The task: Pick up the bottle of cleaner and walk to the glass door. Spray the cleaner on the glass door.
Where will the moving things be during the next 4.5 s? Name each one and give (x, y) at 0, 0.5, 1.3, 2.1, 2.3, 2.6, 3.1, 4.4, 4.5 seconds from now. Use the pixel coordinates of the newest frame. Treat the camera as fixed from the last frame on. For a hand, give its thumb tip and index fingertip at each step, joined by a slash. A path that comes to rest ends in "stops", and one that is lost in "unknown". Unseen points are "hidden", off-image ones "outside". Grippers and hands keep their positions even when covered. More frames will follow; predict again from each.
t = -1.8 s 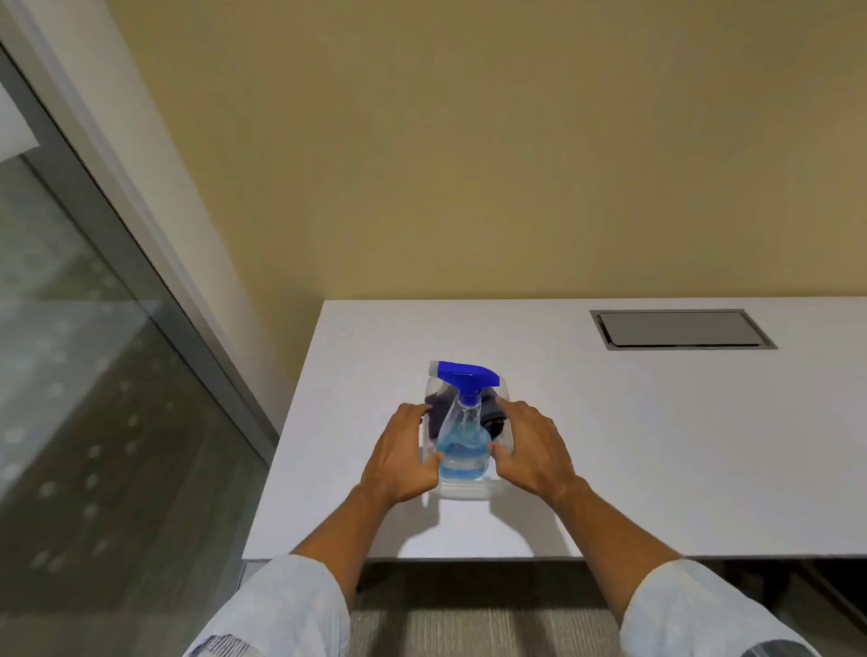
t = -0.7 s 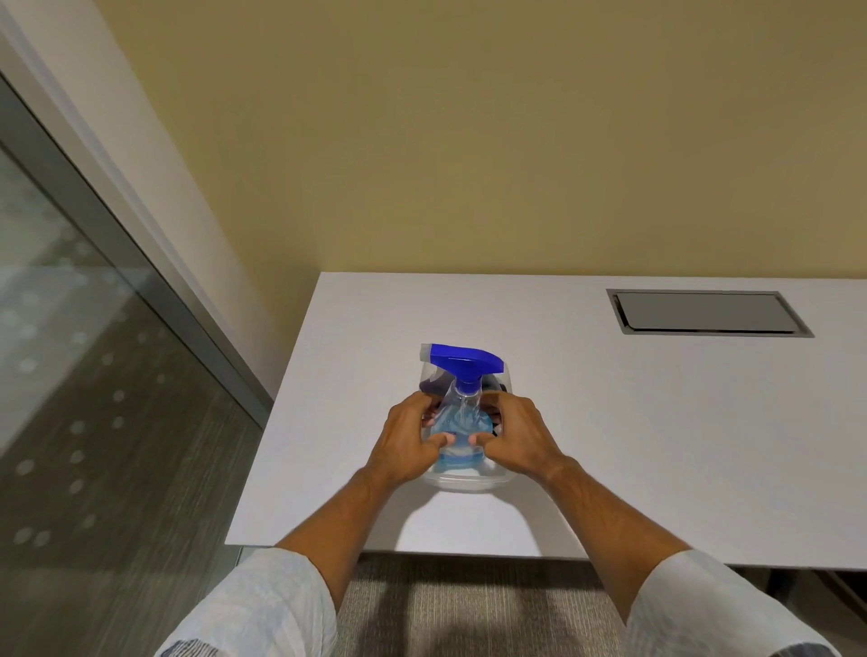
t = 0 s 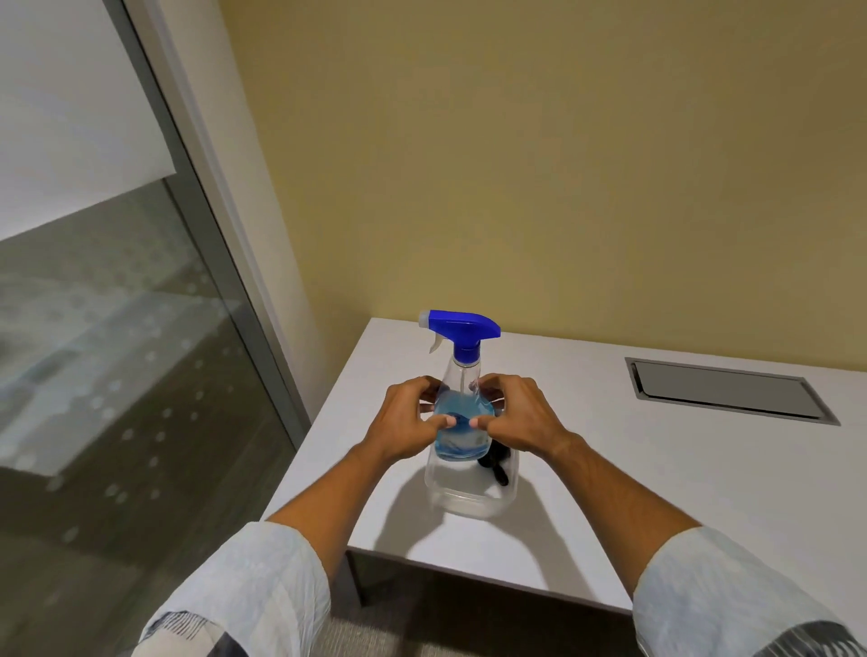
spray bottle of blue cleaner: (463, 398) (395, 406) outside hidden hidden hidden hidden hidden hidden
left hand: (455, 418)/(447, 390) (387, 430)/(376, 402) outside unknown
right hand: (469, 423)/(475, 386) (407, 432)/(406, 390) outside unknown

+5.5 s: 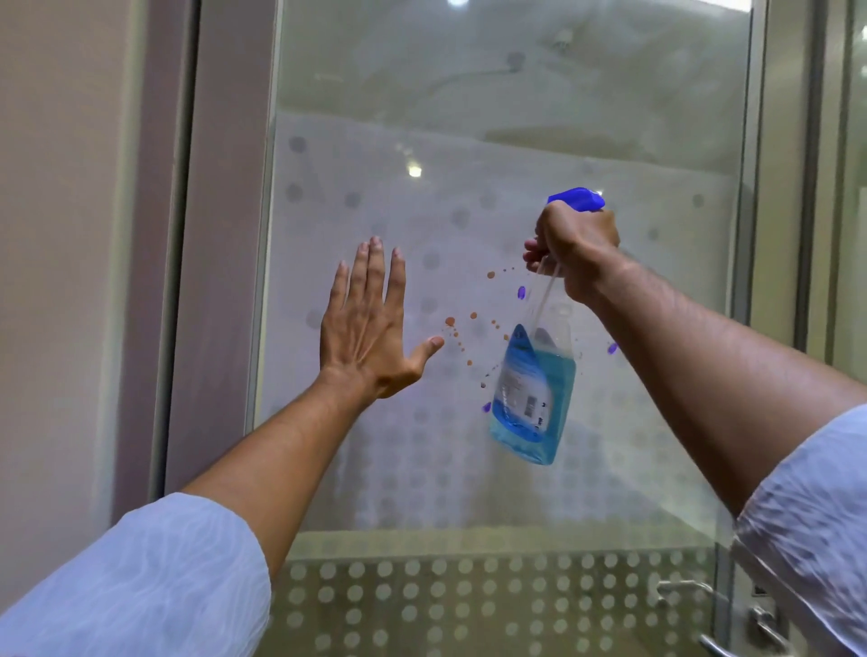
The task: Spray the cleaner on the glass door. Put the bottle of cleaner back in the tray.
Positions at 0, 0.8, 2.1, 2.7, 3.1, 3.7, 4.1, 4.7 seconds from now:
spray bottle of blue cleaner: (542, 350) (638, 429) outside outside outside outside outside hidden
left hand: (441, 335)/(393, 248) (528, 393)/(485, 309) outside outside outside outside outside unknown
right hand: (554, 232)/(544, 234) (632, 322)/(616, 313) outside/(855, 533) outside outside outside unknown

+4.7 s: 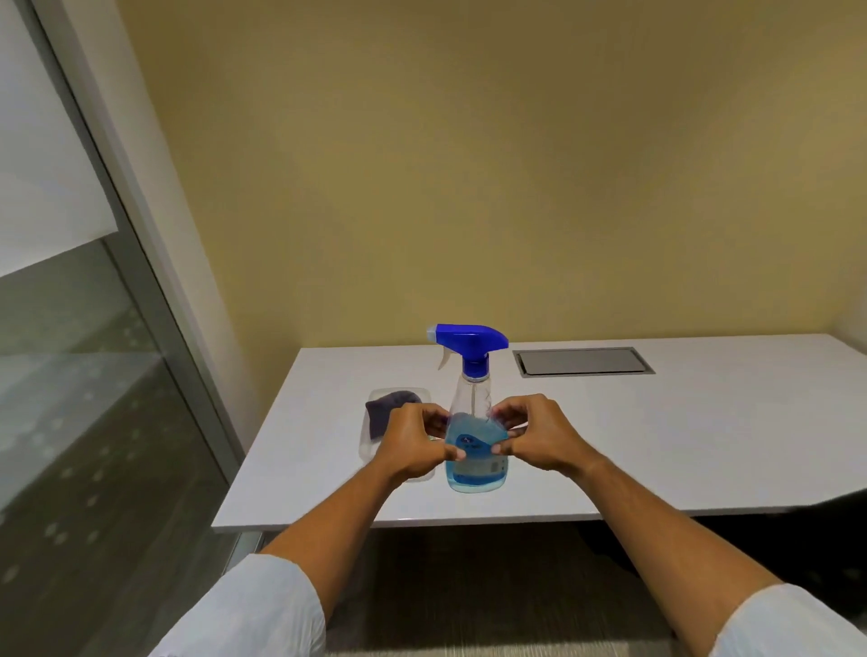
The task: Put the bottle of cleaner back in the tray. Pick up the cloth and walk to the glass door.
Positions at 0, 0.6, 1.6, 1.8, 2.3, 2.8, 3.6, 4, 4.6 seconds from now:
spray bottle of blue cleaner: (474, 423) (474, 405) (476, 417) (475, 416) (476, 407) stops
dark grey cloth: (387, 409) (387, 409) (387, 409) (387, 409) (387, 409) (387, 409) (398, 405) (402, 410) (404, 389)
left hand: (464, 448)/(453, 423) (464, 423)/(457, 405) (468, 431)/(461, 416) (468, 431)/(462, 414) (467, 431)/(440, 397) (425, 429)/(393, 393) (386, 406)/(376, 391) (374, 408)/(377, 403) (372, 379)/(381, 376)
right hand: (490, 446)/(490, 422) (481, 423)/(483, 403) (484, 430)/(487, 412) (485, 431)/(487, 413) (467, 432)/(486, 414) (421, 428)/(440, 408) (407, 397)/(417, 387) (413, 400)/(417, 399) (419, 386)/(422, 385)

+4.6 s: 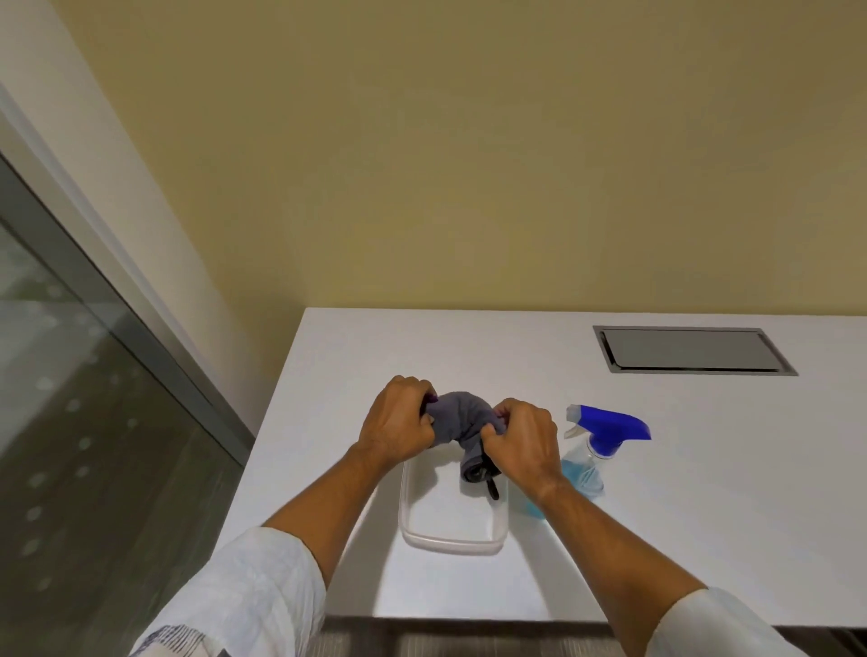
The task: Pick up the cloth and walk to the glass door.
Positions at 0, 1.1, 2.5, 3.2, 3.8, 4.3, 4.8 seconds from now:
dark grey cloth: (463, 417) (457, 412) (479, 423) (473, 377) (467, 378) (443, 392) (331, 433)
left hand: (418, 415)/(430, 405) (480, 327)/(500, 293) (497, 368)/(453, 328) (416, 325)/(403, 308) (393, 328)/(367, 310) (339, 334)/(318, 318) (163, 364)/(145, 345)
right hand: (490, 424)/(493, 419) (502, 336)/(482, 287) (528, 371)/(511, 357) (527, 324)/(523, 314) (522, 307)/(524, 287) (501, 307)/(503, 283) (405, 316)/(415, 286)

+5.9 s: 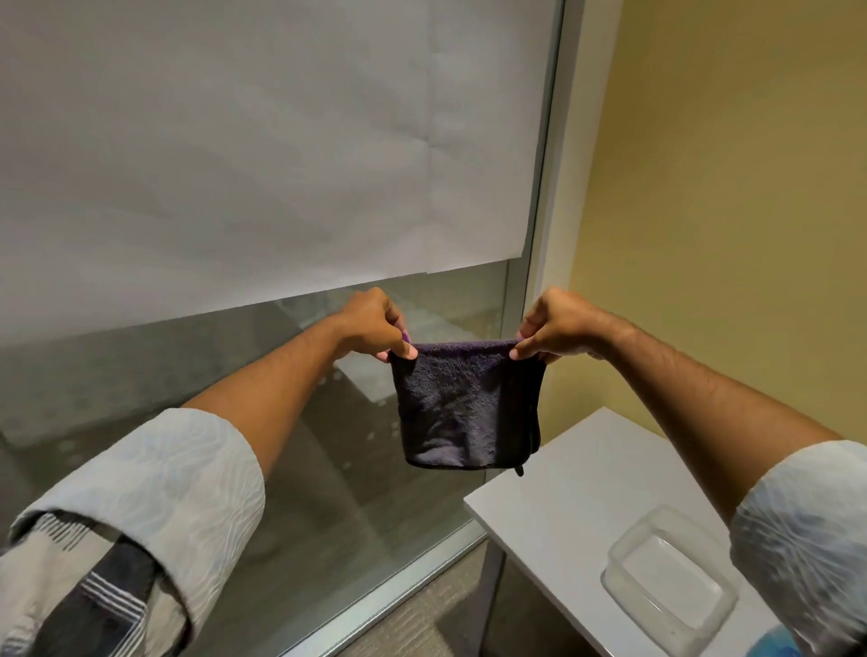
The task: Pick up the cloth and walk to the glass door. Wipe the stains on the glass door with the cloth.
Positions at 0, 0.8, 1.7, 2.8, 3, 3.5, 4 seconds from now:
dark grey cloth: (467, 405) outside hidden hidden hidden hidden hidden
left hand: (409, 356)/(400, 351) outside unknown
right hand: (510, 356)/(517, 344) outside unknown

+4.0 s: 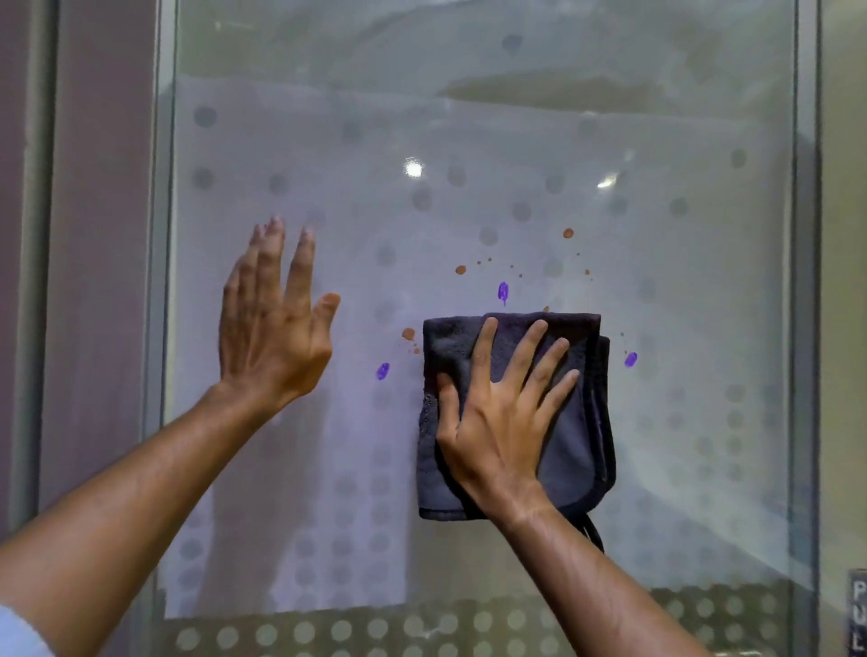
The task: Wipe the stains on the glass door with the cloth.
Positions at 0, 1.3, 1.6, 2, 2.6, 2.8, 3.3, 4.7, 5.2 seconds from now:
dark grey cloth: (515, 415) (507, 390) (478, 385) (494, 424) (532, 453) (623, 424) (573, 284) (618, 344) (553, 434)
left hand: (328, 298)/(301, 233) (322, 319)/(295, 250) (328, 321)/(296, 252) (329, 320)/(298, 250) (338, 324)/(310, 255) (344, 324)/(317, 256) stops
right hand: (452, 385)/(497, 325) (459, 368)/(467, 307) (399, 364)/(423, 309) (446, 396)/(450, 334) (507, 437)/(495, 373) (601, 390)/(619, 330) (535, 242)/(550, 188) (602, 301)/(639, 253) (534, 415)/(509, 363)

